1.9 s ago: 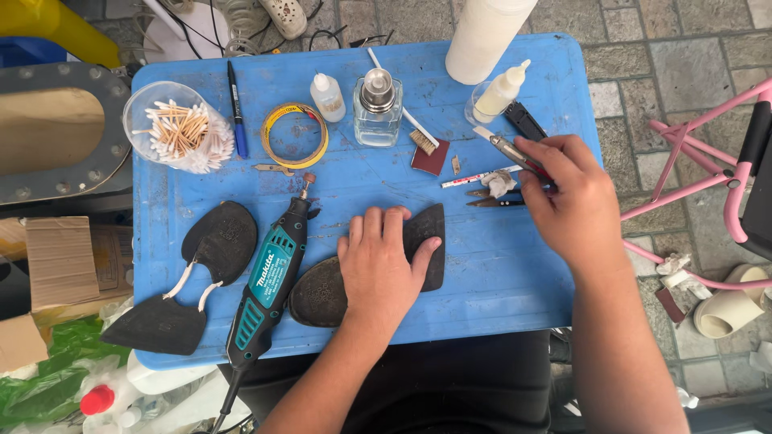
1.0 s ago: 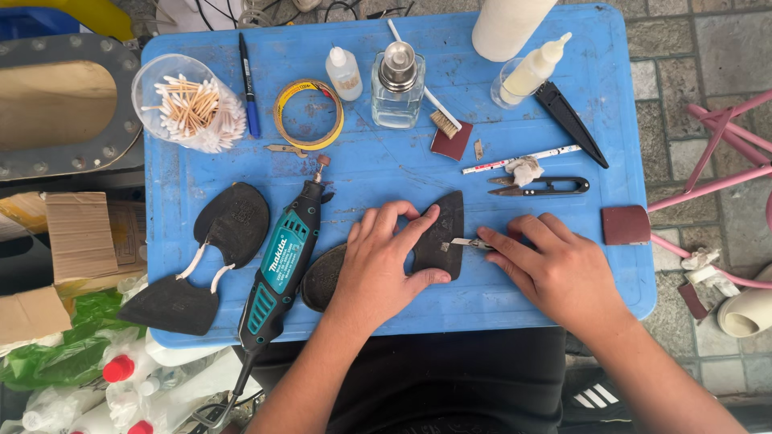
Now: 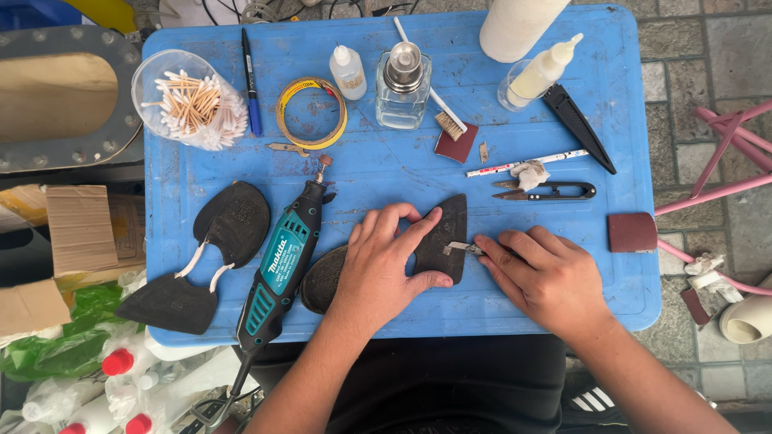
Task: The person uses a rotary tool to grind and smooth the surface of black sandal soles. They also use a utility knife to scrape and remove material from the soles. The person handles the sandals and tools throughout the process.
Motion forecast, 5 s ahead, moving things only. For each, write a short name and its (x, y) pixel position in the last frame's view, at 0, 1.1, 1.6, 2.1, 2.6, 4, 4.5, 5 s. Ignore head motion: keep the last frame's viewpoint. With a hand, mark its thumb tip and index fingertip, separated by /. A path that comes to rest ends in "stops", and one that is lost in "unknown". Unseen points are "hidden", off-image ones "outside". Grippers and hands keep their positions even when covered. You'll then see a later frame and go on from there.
black utility knife: (496, 256) (501, 255) (491, 260) (497, 248) (597, 185) (603, 125) stops
teal Makita rotary tool: (282, 265) (282, 265) (282, 265) (282, 265) (282, 265) (363, 271) (503, 239) (501, 237)
left hand: (452, 290)/(438, 212) (459, 282)/(443, 205) (450, 263)/(436, 195) (449, 260)/(433, 194) (480, 304)/(456, 237) (379, 263)/(355, 207) (464, 311)/(453, 268) (467, 302)/(441, 253)
right hand: (485, 264)/(476, 240) (490, 256)/(484, 235) (478, 248)/(474, 226) (484, 241)/(476, 214) (572, 188)/(588, 157) (451, 268)/(431, 227) (539, 209)/(484, 190) (555, 213)/(496, 185)

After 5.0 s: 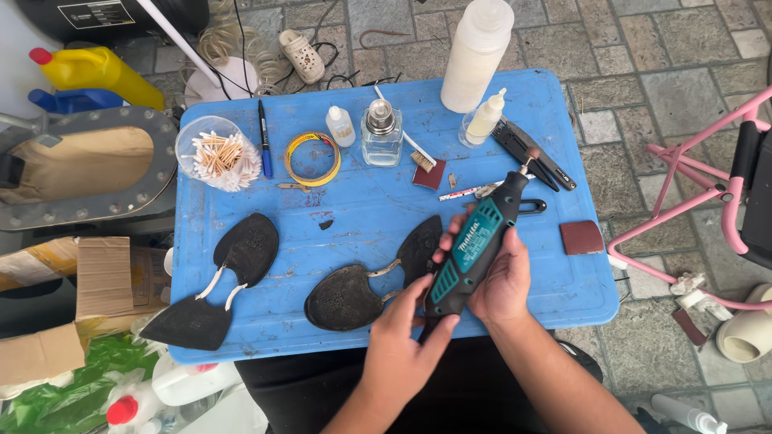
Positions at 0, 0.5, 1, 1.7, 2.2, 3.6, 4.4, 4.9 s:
teal Makita rotary tool: (473, 251) (480, 253) (484, 257) (540, 252) (542, 264) (509, 267) (501, 272) (500, 271)
black two-piece sandal sole: (379, 281) (379, 281) (379, 281) (377, 277) (365, 272) (366, 282) stops
left hand: (454, 319)/(428, 277) (416, 294)/(460, 311) (468, 330)/(447, 277) (437, 292)/(396, 241) (404, 253)/(399, 248) (421, 243)/(433, 243) (426, 245)/(436, 249) (426, 245)/(438, 250)
right hand: (519, 232)/(470, 215) (522, 244)/(480, 208) (522, 241)/(487, 208) (545, 250)/(525, 215) (517, 294)/(530, 234) (492, 293)/(493, 236) (493, 296)/(487, 244) (491, 295)/(488, 243)

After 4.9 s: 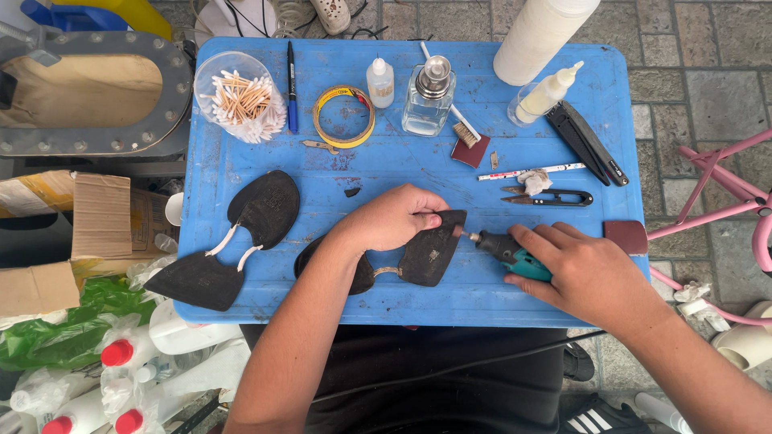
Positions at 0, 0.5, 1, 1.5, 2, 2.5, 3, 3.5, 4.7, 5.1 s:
left hand: (445, 223)/(456, 229) (445, 221)/(455, 228) (445, 222)/(456, 227) (444, 223)/(458, 227) (445, 221)/(456, 226) (439, 218)/(452, 218) (460, 221)/(472, 225) stops

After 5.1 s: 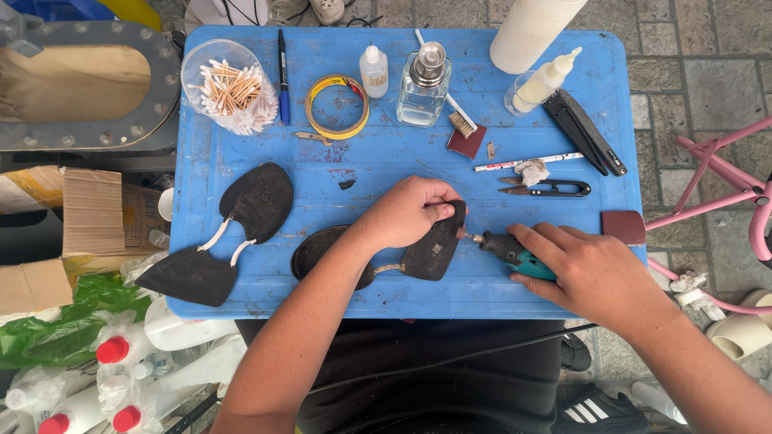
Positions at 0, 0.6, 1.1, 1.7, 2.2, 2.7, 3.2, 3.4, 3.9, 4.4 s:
teal Makita rotary tool: (532, 260) (531, 258) (529, 259) (529, 257) (528, 255) (527, 258) (537, 260) (543, 263) (552, 265) (540, 257)
left hand: (457, 208)/(465, 215) (458, 206)/(467, 214) (457, 208)/(464, 213) (457, 208)/(465, 211) (455, 209)/(465, 211) (456, 210)/(465, 213) (457, 207)/(464, 211) (452, 218)/(459, 204) (445, 214)/(456, 184) (453, 228)/(466, 218)
right hand: (517, 281)/(511, 227) (516, 278)/(514, 224) (512, 280)/(510, 226) (512, 276)/(512, 223) (511, 277)/(513, 223) (511, 278)/(511, 225) (519, 282)/(522, 227) (524, 285)/(525, 227) (527, 290)/(535, 229) (519, 281)/(521, 221)

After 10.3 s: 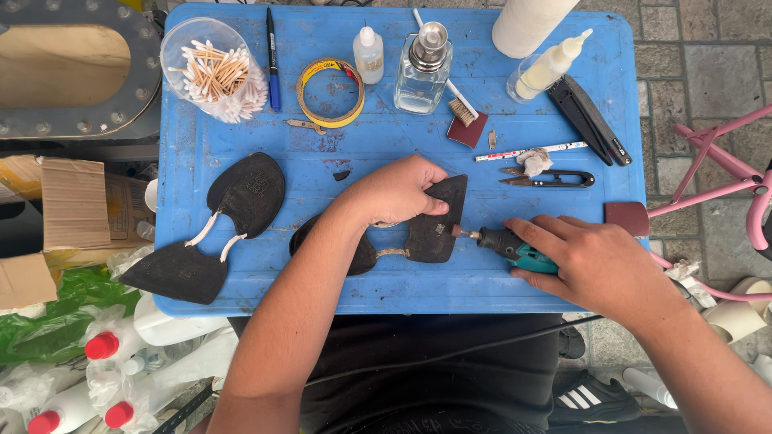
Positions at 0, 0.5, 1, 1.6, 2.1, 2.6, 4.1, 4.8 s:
teal Makita rotary tool: (533, 256) (533, 257) (530, 248) (534, 252) (535, 249) (540, 256) (549, 252) (546, 258)
black two-piece sandal sole: (387, 234) (388, 235) (386, 233) (387, 234) (385, 233) (386, 233) (402, 224) (399, 233)
left hand: (447, 211)/(454, 205) (448, 212)/(455, 204) (447, 212)/(455, 207) (448, 212)/(455, 205) (450, 211)/(460, 202) (440, 226)/(453, 200) (446, 220)/(451, 207) (446, 230)/(454, 220)
right hand: (513, 276)/(507, 219) (513, 277)/(507, 221) (513, 270)/(511, 213) (513, 276)/(509, 219) (515, 270)/(517, 212) (521, 281)/(511, 220) (522, 277)/(529, 216) (522, 282)/(524, 221)

